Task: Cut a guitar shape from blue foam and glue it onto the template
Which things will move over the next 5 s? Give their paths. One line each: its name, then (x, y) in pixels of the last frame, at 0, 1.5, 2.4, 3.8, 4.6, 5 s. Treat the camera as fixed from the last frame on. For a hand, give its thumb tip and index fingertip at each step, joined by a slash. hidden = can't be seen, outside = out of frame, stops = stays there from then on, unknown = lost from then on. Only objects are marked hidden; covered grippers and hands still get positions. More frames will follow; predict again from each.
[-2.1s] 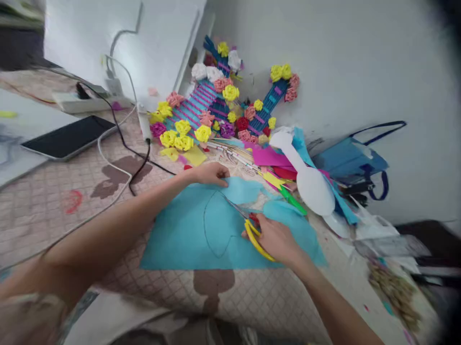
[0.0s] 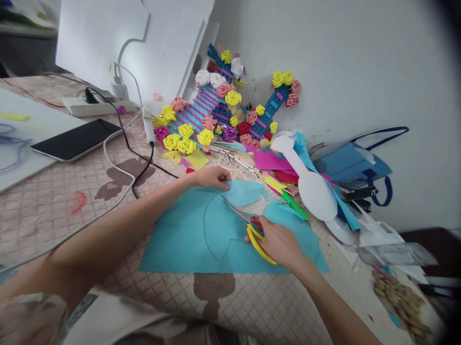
blue foam sheet: (217, 231) (238, 238) (230, 241) (231, 236) stops
scissors with yellow and red handles: (251, 225) (289, 256) (245, 180) (282, 212) (292, 218) (294, 213)
left hand: (229, 191)/(228, 188) (214, 272)/(234, 249) (176, 243)/(189, 249) (241, 167)/(243, 163) (251, 168)/(240, 168) (246, 168)/(249, 161)
right hand: (246, 234)/(258, 227) (286, 263)/(291, 251) (245, 187)/(244, 183) (280, 214)/(275, 221) (293, 222)/(288, 234) (295, 217)/(285, 226)

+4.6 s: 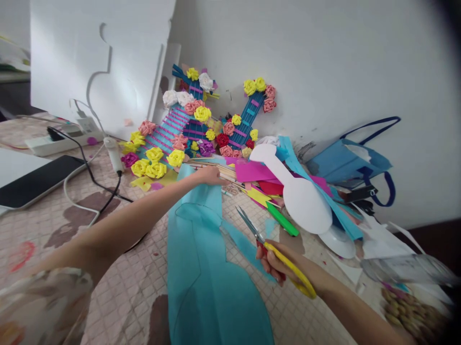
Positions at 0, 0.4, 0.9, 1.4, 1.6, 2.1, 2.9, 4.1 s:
blue foam sheet: (205, 266) (205, 266) (206, 267) (206, 260) (205, 260) (204, 260) (204, 253) (208, 246)
scissors with yellow and red handles: (267, 245) (268, 239) (261, 258) (262, 247) (262, 243) (264, 238) (250, 236) (247, 232)
left hand: (228, 185)/(219, 184) (222, 186)/(227, 177) (221, 187)/(227, 184) (219, 176)/(224, 166) (216, 188)/(223, 160) (205, 189)/(211, 183) (207, 175)/(213, 169) (200, 167)/(206, 159)
right hand: (264, 252)/(264, 264) (267, 247)/(261, 254) (255, 276)/(255, 275) (255, 257)/(262, 261) (256, 255)/(264, 259) (261, 242)/(261, 254) (246, 229)/(245, 251) (245, 226)/(234, 240)

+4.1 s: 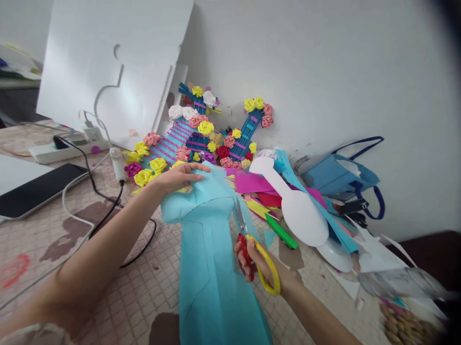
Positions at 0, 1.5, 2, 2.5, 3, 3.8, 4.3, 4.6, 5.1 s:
blue foam sheet: (211, 259) (212, 258) (212, 260) (212, 262) (211, 263) (211, 265) (210, 267) (210, 267) (225, 265)
scissors with yellow and red handles: (249, 244) (248, 241) (249, 242) (256, 244) (262, 246) (269, 244) (270, 245) (271, 249) (272, 236)
left hand: (205, 179)/(209, 172) (202, 179)/(208, 170) (202, 180)/(209, 172) (206, 180)/(212, 173) (208, 180)/(215, 172) (210, 180)/(220, 171) (210, 179)/(219, 172) (210, 182)/(219, 173) (217, 178)/(225, 168)

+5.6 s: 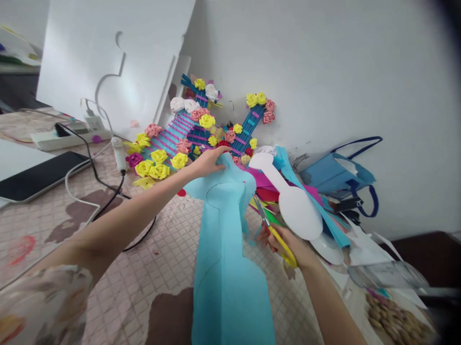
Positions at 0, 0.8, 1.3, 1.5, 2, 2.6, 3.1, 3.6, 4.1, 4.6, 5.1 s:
blue foam sheet: (224, 254) (232, 259) (227, 262) (213, 259) (207, 235) (207, 240) (232, 152) (230, 205) (204, 263) (200, 255) (195, 254)
scissors with yellow and red handles: (271, 229) (263, 220) (262, 227) (248, 234) (261, 203) (274, 193) (295, 140) (281, 252) (278, 266) (273, 245) (265, 262)
left hand: (223, 168)/(231, 151) (216, 195)/(208, 189) (225, 189)/(221, 189) (220, 179)/(216, 177) (218, 134)/(218, 134) (216, 139)/(215, 141) (243, 74)/(250, 72) (189, 237)/(204, 225) (173, 263)/(178, 258) (172, 260)/(165, 254) (175, 256)/(171, 248)
right hand: (264, 236)/(261, 234) (246, 223)/(249, 218) (244, 226)/(248, 226) (230, 230)/(237, 230) (242, 200)/(248, 202) (258, 190)/(260, 197) (278, 137)/(275, 143) (263, 254)/(256, 245) (256, 270)/(258, 266) (254, 253)/(264, 246) (249, 270)/(253, 267)

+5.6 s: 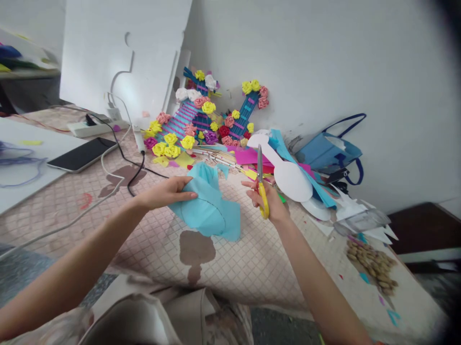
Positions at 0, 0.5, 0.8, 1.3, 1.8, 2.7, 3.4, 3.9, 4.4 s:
blue foam sheet: (205, 205) (221, 211) (246, 208) (259, 205) (243, 184) (203, 199) (184, 198) (179, 198) (180, 201)
scissors with yellow and red handles: (261, 188) (260, 191) (293, 193) (317, 198) (315, 197) (276, 193) (275, 193) (274, 210) (285, 199)
left hand: (200, 198)/(202, 194) (216, 203)/(225, 196) (200, 215)/(215, 197) (213, 186)/(213, 187) (206, 145)/(207, 147) (205, 182)/(206, 182) (230, 217)/(230, 215) (228, 216)/(230, 211) (229, 223)/(231, 216)
right hand: (244, 194)/(253, 189) (248, 205)/(250, 199) (276, 200)/(280, 196) (297, 203)/(300, 200) (294, 199)/(300, 198) (262, 199)/(270, 198) (263, 195)/(269, 197) (262, 219)/(270, 214) (272, 200)/(279, 204)

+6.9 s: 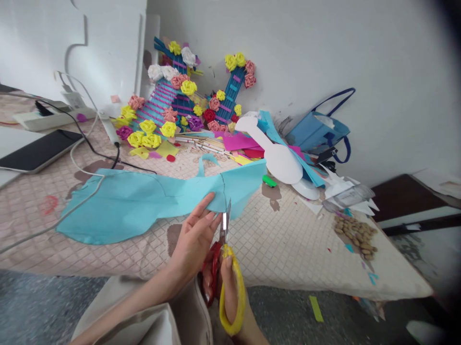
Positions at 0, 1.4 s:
right hand: (230, 253)/(208, 284) (223, 261)/(210, 286)

